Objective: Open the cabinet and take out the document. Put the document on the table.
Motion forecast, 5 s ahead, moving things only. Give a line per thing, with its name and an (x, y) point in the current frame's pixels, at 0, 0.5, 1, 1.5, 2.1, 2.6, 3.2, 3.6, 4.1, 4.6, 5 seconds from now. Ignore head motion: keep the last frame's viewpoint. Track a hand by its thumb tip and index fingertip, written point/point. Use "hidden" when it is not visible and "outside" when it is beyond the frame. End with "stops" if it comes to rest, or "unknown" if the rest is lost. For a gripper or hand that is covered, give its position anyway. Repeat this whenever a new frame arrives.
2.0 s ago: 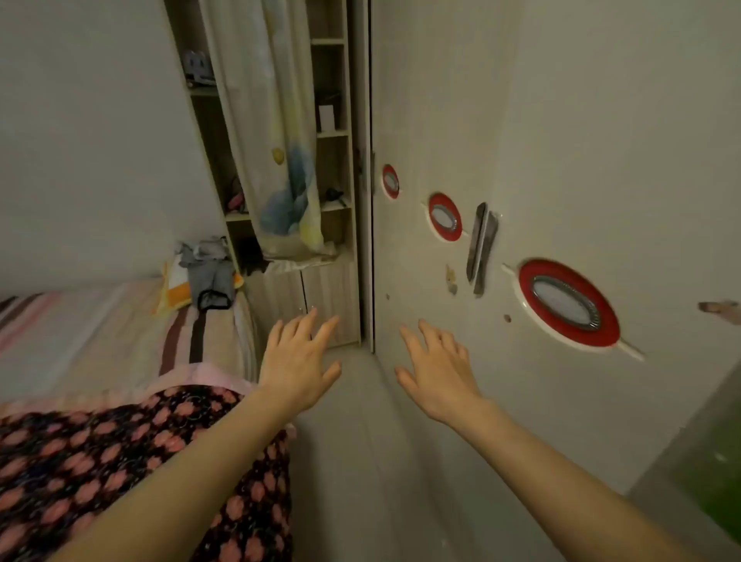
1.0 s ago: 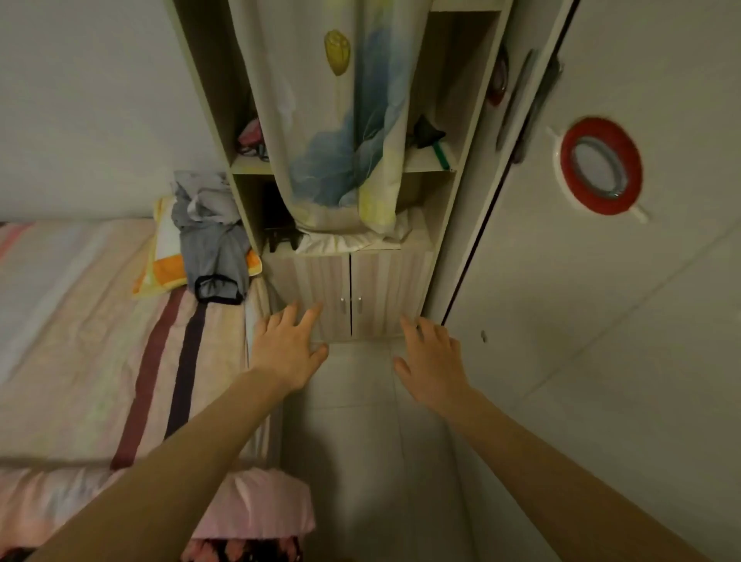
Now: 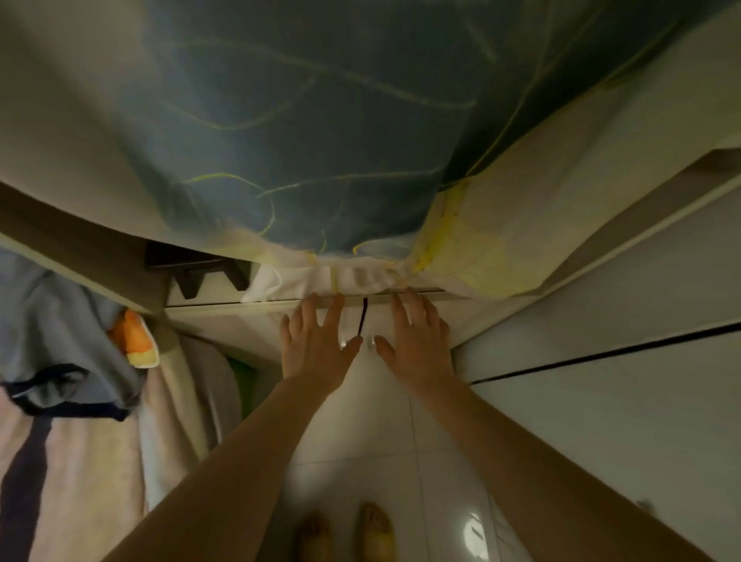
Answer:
light wood cabinet door: (269, 329) (260, 345) (244, 380) (245, 373) (245, 383) stops
light wood cabinet door: (449, 321) (458, 331) (470, 372) (500, 377) (519, 370) (519, 370) (519, 370) (519, 370) (519, 370) (519, 370) hidden
stapled white paper document: hidden hidden (386, 310) (386, 310) (386, 310) (381, 299) (385, 338) (399, 358) (480, 493) hidden hidden
left hand: (362, 330)/(336, 288) (355, 360)/(340, 335) (306, 472)/(297, 445) (328, 461)/(312, 419) (377, 328)/(359, 303) (358, 311)/(341, 299) (344, 355)/(331, 326) (344, 371)/(334, 339) (366, 464)/(359, 405) outside unknown
right hand: (375, 332)/(396, 286) (377, 361)/(395, 329) (471, 460)/(471, 427) (513, 478)/(515, 425) (405, 331)/(412, 307) (403, 308)/(412, 291) (427, 349)/(431, 325) (450, 361)/(446, 333) (559, 478)/(553, 425) outside unknown

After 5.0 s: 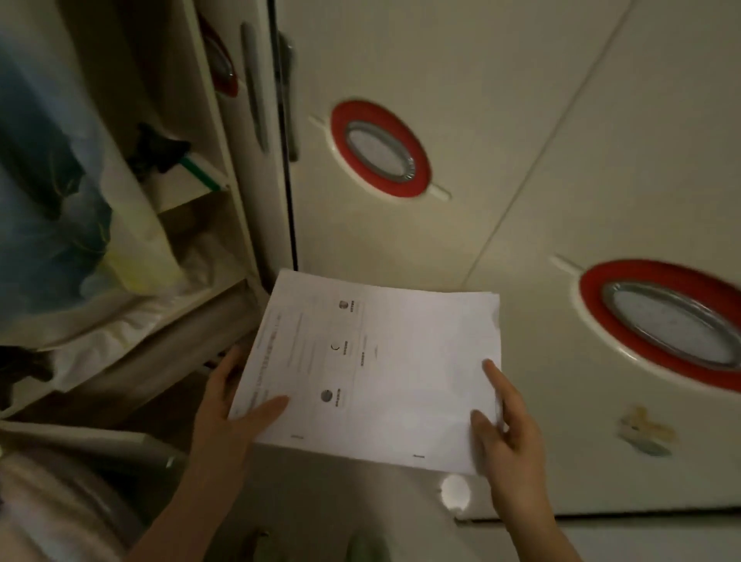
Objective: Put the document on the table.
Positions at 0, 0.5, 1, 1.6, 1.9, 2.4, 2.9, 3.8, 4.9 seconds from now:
stapled white paper document: (380, 371) outside outside hidden hidden hidden hidden hidden hidden
left hand: (289, 391)/(253, 347) outside/(556, 538) outside unknown
right hand: (476, 414)/(480, 363) outside outside unknown

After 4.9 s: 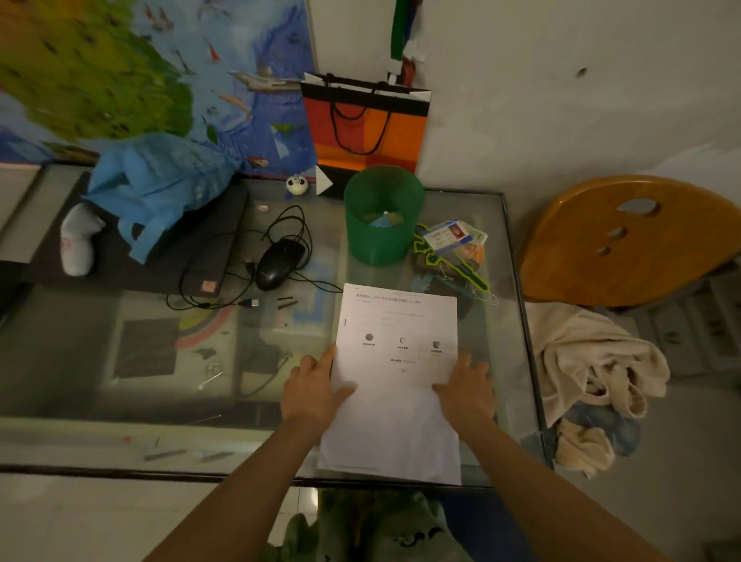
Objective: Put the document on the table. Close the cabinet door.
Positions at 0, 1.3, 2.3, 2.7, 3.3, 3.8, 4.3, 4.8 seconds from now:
right hand: (432, 382)/(464, 351) outside unknown

